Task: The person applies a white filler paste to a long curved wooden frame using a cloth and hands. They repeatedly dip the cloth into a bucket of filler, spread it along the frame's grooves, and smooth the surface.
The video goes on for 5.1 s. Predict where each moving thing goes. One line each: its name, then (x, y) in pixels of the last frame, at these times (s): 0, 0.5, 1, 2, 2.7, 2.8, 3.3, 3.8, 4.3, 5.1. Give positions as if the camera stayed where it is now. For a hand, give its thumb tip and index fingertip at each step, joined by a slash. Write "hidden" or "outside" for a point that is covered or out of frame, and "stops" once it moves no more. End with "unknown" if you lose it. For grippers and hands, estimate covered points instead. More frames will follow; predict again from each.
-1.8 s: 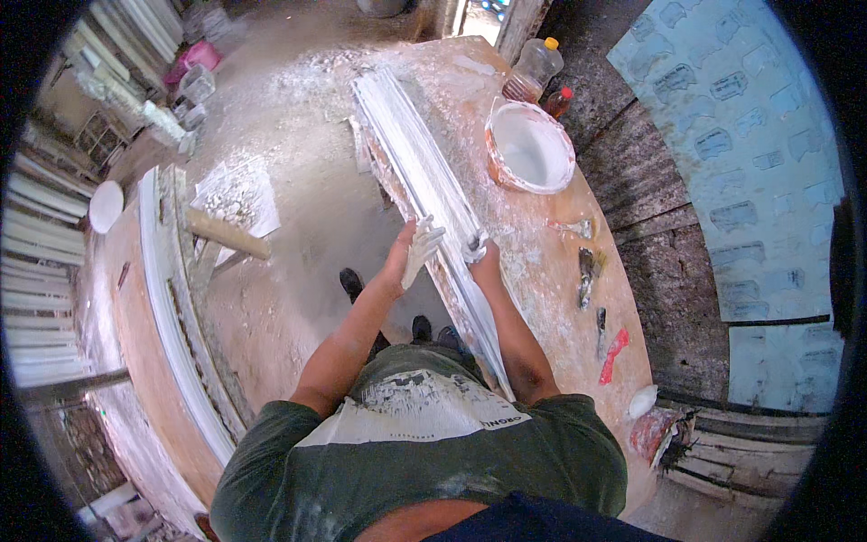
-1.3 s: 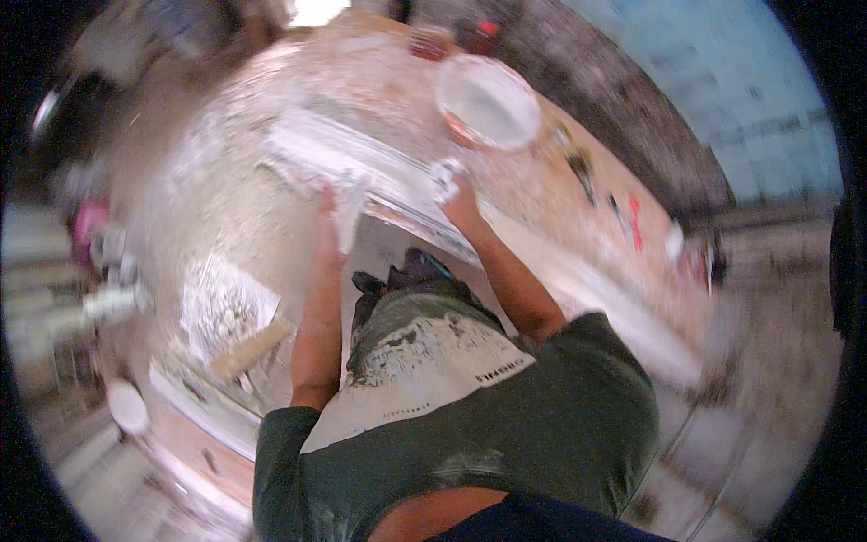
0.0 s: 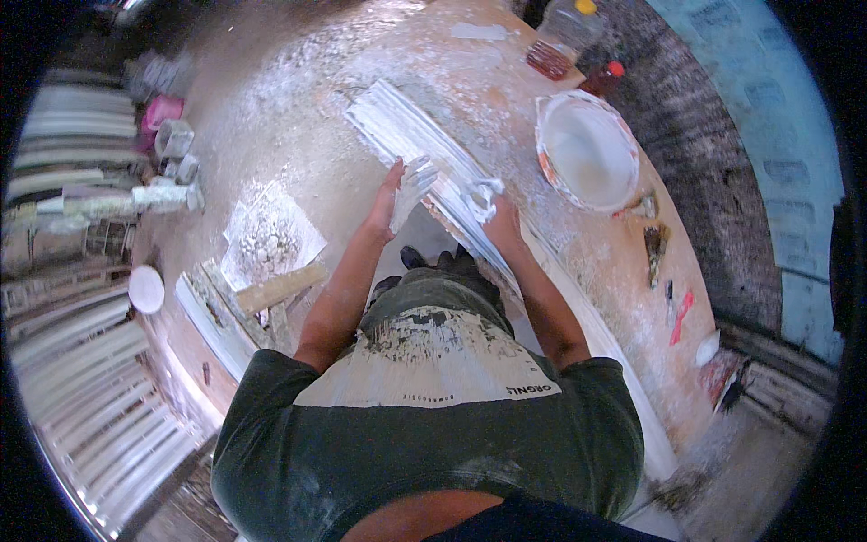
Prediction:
translucent plastic profile scraper: hidden (487, 101) (483, 77) (361, 78) (376, 95) (381, 97) (430, 147) (490, 213) (570, 300) (632, 397)
small plaster-soaked cloth: (482, 198) (453, 98) (477, 73) (438, 51) (412, 79) (418, 81) (459, 125) (527, 194) (599, 282) (653, 383)
left hand: (400, 161)/(428, 162) (351, 186)/(379, 178) (333, 148)/(361, 144) (340, 93)/(333, 94) (347, 110)/(344, 116) (349, 110)/(348, 115) (401, 162)/(408, 160) (469, 231)/(471, 227) (550, 317)/(546, 307) (622, 415)/(614, 403)
right hand: (478, 206)/(481, 196) (447, 98)/(456, 93) (481, 77)/(478, 71) (415, 58)/(419, 50) (400, 89)/(406, 76) (407, 93)/(413, 80) (447, 134)/(448, 125) (513, 202)/(514, 189) (590, 288)/(591, 275) (645, 387)/(646, 379)

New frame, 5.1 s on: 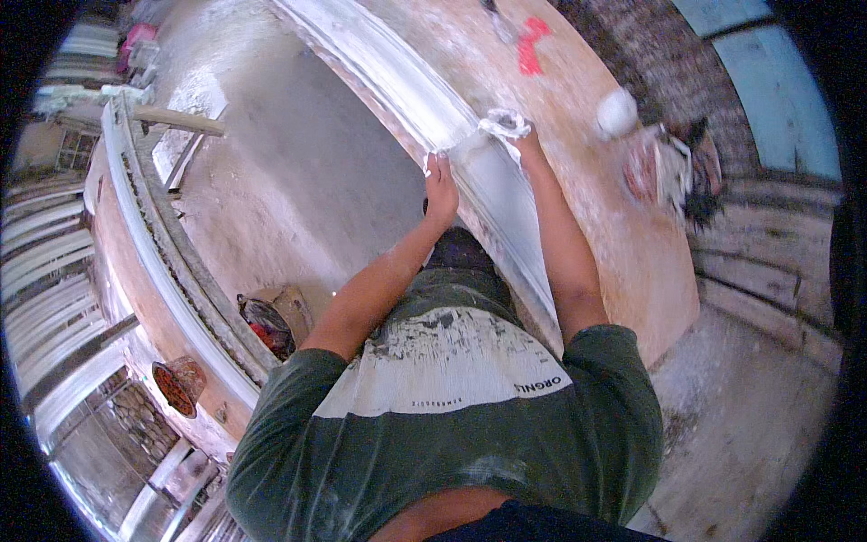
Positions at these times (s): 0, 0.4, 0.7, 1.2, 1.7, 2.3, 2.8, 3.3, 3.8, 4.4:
translucent plastic profile scraper: (467, 142) (549, 244) (585, 305) (615, 366) (624, 385) (621, 358) (603, 309) (560, 234) (582, 248) (559, 246)
small plaster-soaked cloth: (505, 125) (582, 225) (613, 292) (637, 361) (643, 388) (598, 374) (610, 368) (580, 298) (611, 372) (570, 336)
left hand: (442, 156)/(436, 152) (531, 262)/(530, 254) (568, 320)/(567, 312) (600, 379)/(594, 364) (605, 397)/(605, 387) (606, 377)/(594, 360) (583, 329)/(579, 316) (532, 256)/(533, 242) (556, 267)/(557, 250) (533, 265)/(535, 253)
right hand: (489, 128)/(490, 117) (571, 230)/(571, 217) (604, 295)/(605, 281) (630, 364)/(633, 352) (639, 387)/(644, 378) (582, 390)/(589, 381) (605, 366)/(610, 366) (563, 299)/(571, 293) (609, 361)/(613, 367) (566, 337)/(577, 335)

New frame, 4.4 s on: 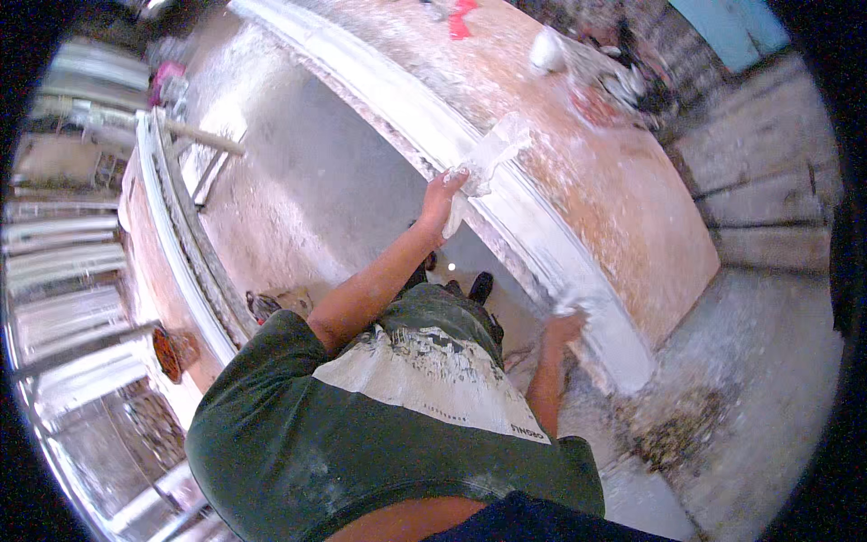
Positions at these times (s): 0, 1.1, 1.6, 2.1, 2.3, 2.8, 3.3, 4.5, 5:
translucent plastic profile scraper: (490, 153) (217, 88) (227, 31) (243, 1) outside outside outside outside outside
small plaster-soaked cloth: (566, 306) (332, 43) (352, 55) (295, 25) (329, 57) (313, 13) outside outside outside
left hand: (462, 171)/(471, 168) (222, 112)/(231, 109) (222, 54)/(231, 55) (235, 21)/(243, 22) (244, 11)/(252, 12) outside outside outside outside
right hand: (562, 307)/(575, 305) (336, 60)/(335, 51) (348, 72)/(349, 65) (293, 39)/(294, 36) (318, 71)/(326, 61) (311, 8)/(324, 11) outside (262, 1)/outside outside

